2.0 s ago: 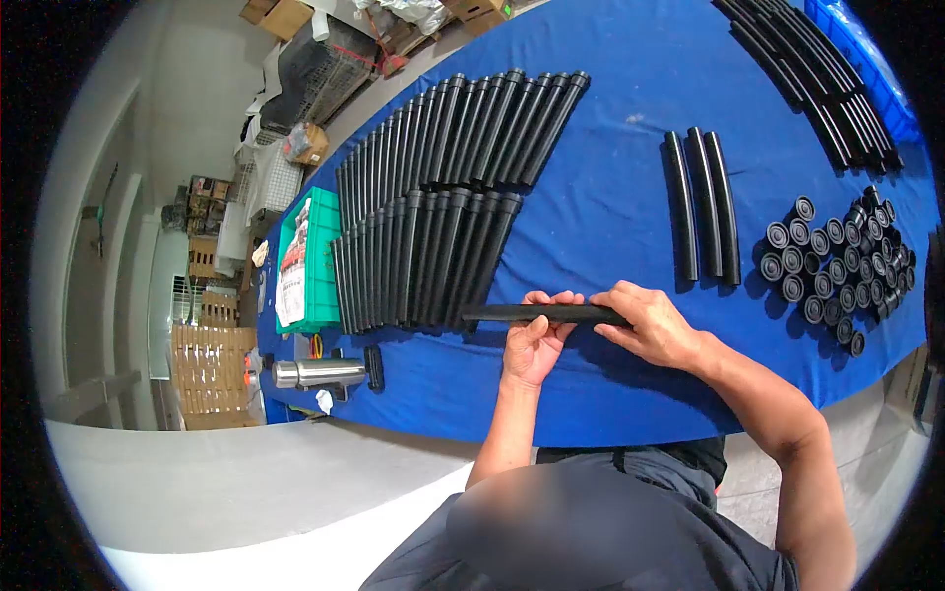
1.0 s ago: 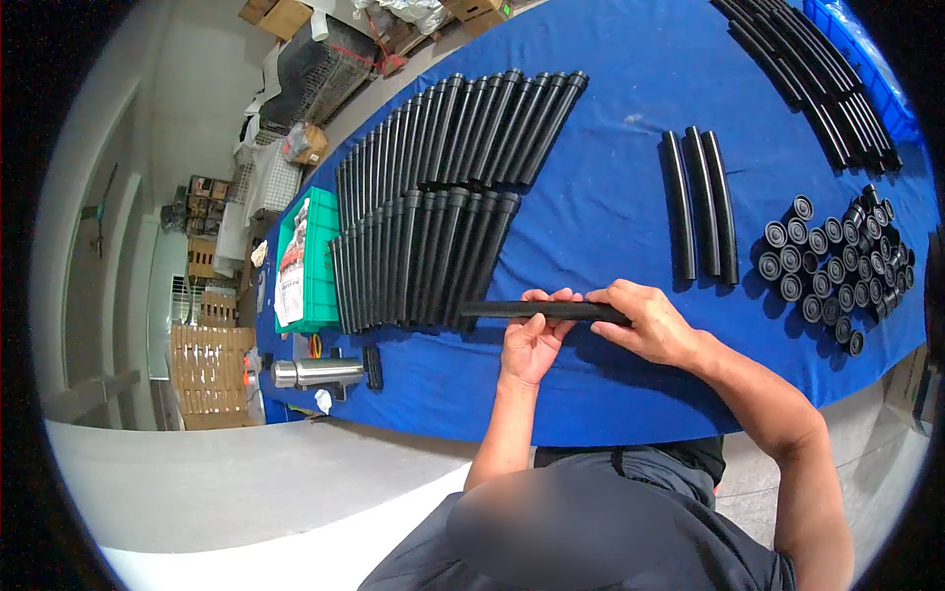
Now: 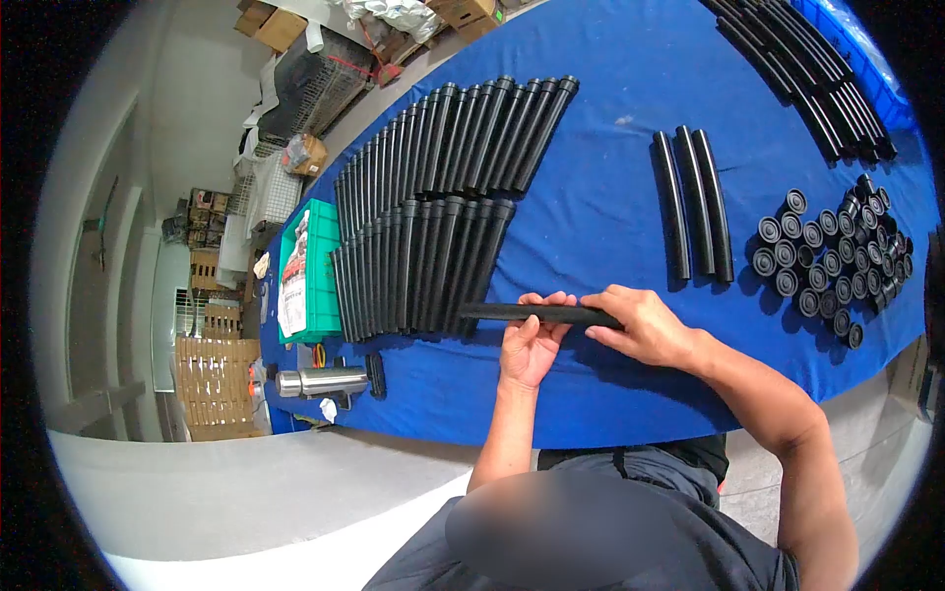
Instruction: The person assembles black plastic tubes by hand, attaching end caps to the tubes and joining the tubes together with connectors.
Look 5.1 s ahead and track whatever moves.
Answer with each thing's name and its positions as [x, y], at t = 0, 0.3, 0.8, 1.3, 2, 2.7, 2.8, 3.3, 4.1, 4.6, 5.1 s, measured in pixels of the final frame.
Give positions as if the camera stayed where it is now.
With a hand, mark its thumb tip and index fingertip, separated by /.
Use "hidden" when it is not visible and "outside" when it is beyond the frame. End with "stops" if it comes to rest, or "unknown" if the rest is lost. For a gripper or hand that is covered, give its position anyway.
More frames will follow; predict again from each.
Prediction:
black plastic tube with end cap: [545, 313] [544, 314] [542, 312] [541, 314] [543, 314] [541, 315] [541, 314] [549, 317] [407, 267] [411, 258] [423, 263]
left hand: [534, 322]/[536, 298] [533, 322]/[537, 298] [535, 320]/[539, 297] [536, 322]/[539, 298] [534, 322]/[538, 299] [538, 323]/[538, 300] [537, 322]/[538, 300] [554, 341]/[550, 330] [417, 263]/[399, 249] [422, 253]/[406, 241] [428, 242]/[408, 232]
right hand: [592, 331]/[587, 306] [596, 333]/[589, 304] [598, 333]/[593, 309] [593, 326]/[589, 300] [594, 330]/[591, 310] [596, 330]/[592, 307] [595, 330]/[592, 307] [600, 329]/[595, 306] [598, 333]/[585, 285] [598, 334]/[584, 290] [597, 336]/[587, 307]

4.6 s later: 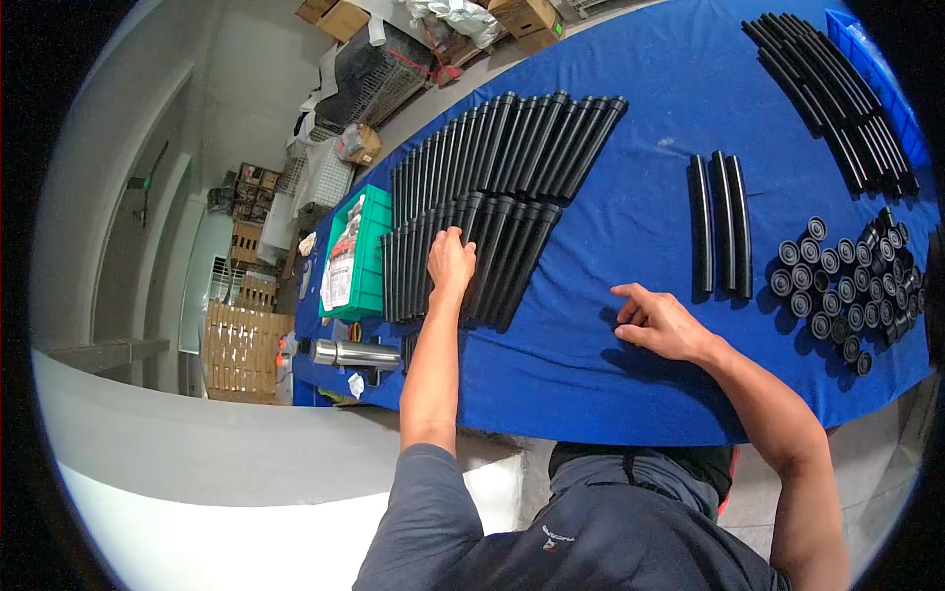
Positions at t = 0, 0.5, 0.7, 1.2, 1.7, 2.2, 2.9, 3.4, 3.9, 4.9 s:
black plastic tube: [703, 222] [703, 222] [703, 222] [708, 227] [658, 219] [593, 291] stops
left hand: [471, 245]/[457, 232] [478, 234]/[461, 223] [561, 223]/[549, 206] [708, 229]/[710, 218] [663, 224]/[652, 201] [604, 296]/[585, 280] [823, 224]/[822, 209] [828, 221]/[823, 200] [625, 214]/[627, 208] [607, 296]/[575, 298]
right hand: [623, 333]/[615, 292] [622, 334]/[616, 308] [621, 341]/[620, 330] [626, 346]/[624, 336] [621, 353]/[625, 344] [616, 354]/[625, 347] [624, 356]/[618, 335] [606, 347]/[596, 319] [621, 352]/[626, 343] [624, 323]/[629, 316]

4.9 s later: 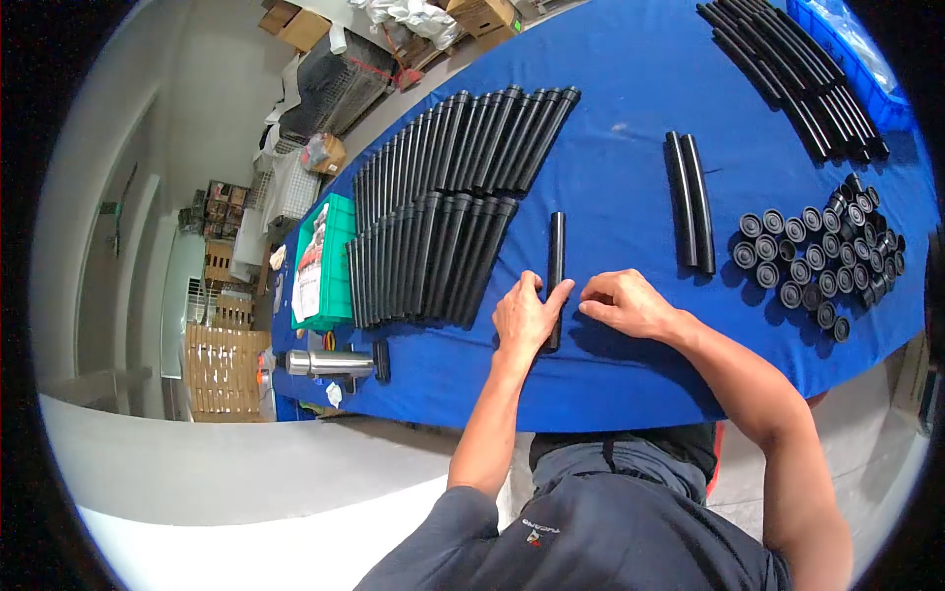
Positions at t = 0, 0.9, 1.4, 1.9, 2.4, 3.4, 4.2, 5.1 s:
black plastic tube: [555, 281] [555, 281] [555, 281] [557, 278] [572, 290] [575, 395] [557, 353] [568, 380]
left hand: [566, 283]/[536, 288] [533, 319]/[517, 299] [527, 316]/[509, 292] [560, 292]/[544, 270] [569, 326]/[562, 294] [570, 387]/[585, 380] [555, 381]/[546, 377] [561, 393]/[570, 380]
right hand: [585, 308]/[590, 301] [586, 308]/[589, 301] [585, 307]/[590, 302] [589, 291]/[591, 288] [587, 305]/[579, 270] [611, 398]/[571, 393] [598, 358]/[567, 345] [605, 378]/[567, 369]

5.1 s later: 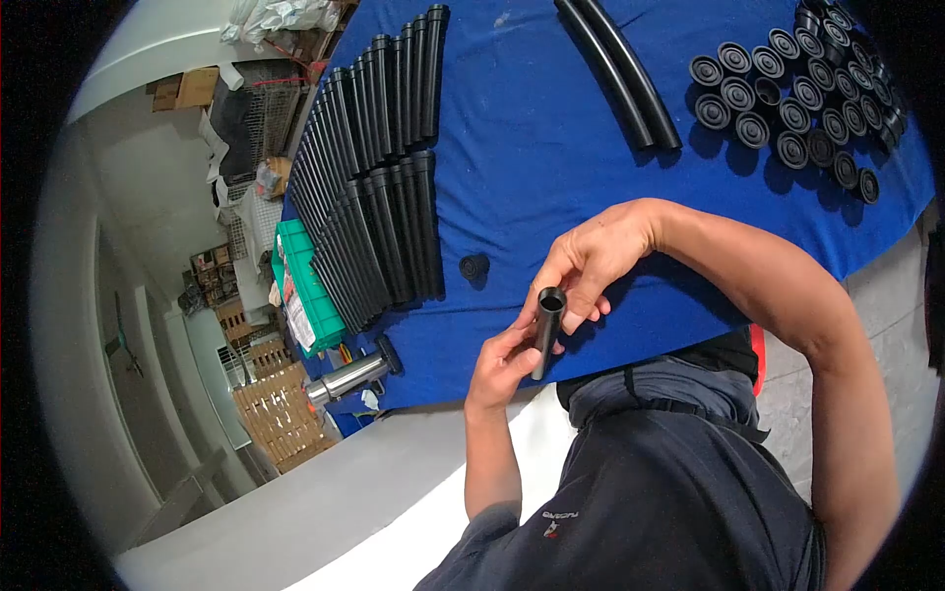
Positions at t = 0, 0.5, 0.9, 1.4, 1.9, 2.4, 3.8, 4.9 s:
black plastic tube: [546, 331] [490, 325] [511, 302] [520, 318] [525, 315] [516, 293] [505, 304] [444, 246]
black round end cap: [474, 267] [474, 267] [474, 267] [474, 267] [474, 267] [474, 267] [520, 241] [537, 197]
left hand: [538, 355]/[552, 328] [466, 346]/[459, 320] [532, 335]/[510, 325] [526, 333]/[507, 316] [534, 334]/[517, 314] [488, 276]/[458, 257] [510, 292]/[531, 262] [483, 225]/[469, 215]
right hand: [573, 333]/[531, 330] [572, 337]/[520, 304] [550, 299]/[521, 289] [556, 325]/[509, 314] [556, 326]/[521, 311] [542, 273]/[529, 259] [515, 255]/[509, 239] [529, 219]/[514, 189]

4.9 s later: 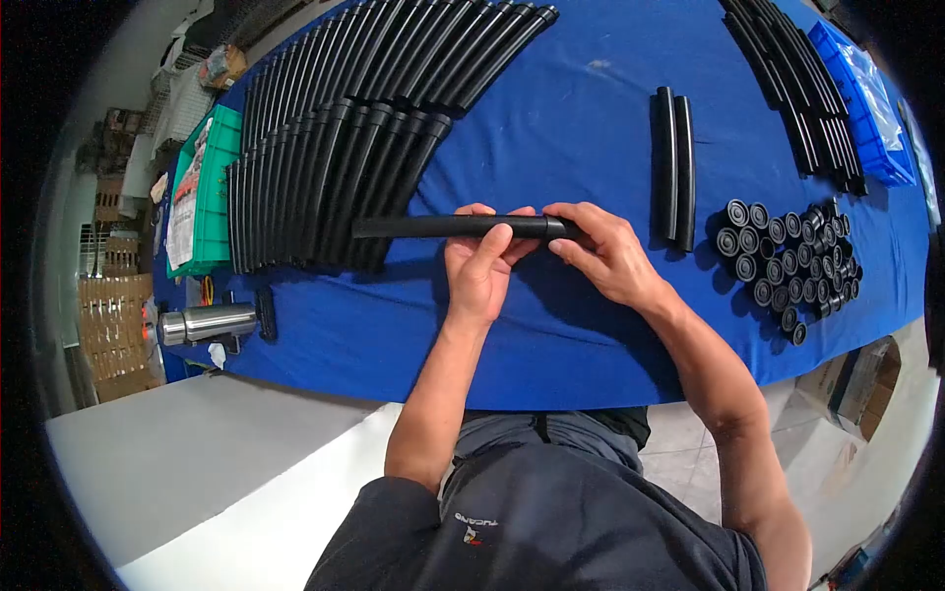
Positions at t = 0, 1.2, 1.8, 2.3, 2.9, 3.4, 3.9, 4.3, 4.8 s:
black plastic tube: [455, 226] [480, 209] [484, 211] [488, 213] stops
black round end cap: [561, 229] [583, 227] [588, 231] [588, 232] [589, 238] hidden hidden hidden hidden
left hand: [505, 227]/[492, 209] [481, 209]/[477, 191] [495, 216]/[485, 191] [493, 217]/[482, 195] [490, 214]/[492, 193] stops
right hand: [556, 246]/[551, 211] [561, 240]/[563, 216] [555, 245]/[557, 227] [555, 242]/[556, 219] [552, 252]/[560, 232] [550, 253]/[558, 227] [553, 254]/[560, 233] [552, 254]/[558, 233] [555, 257]/[563, 242]

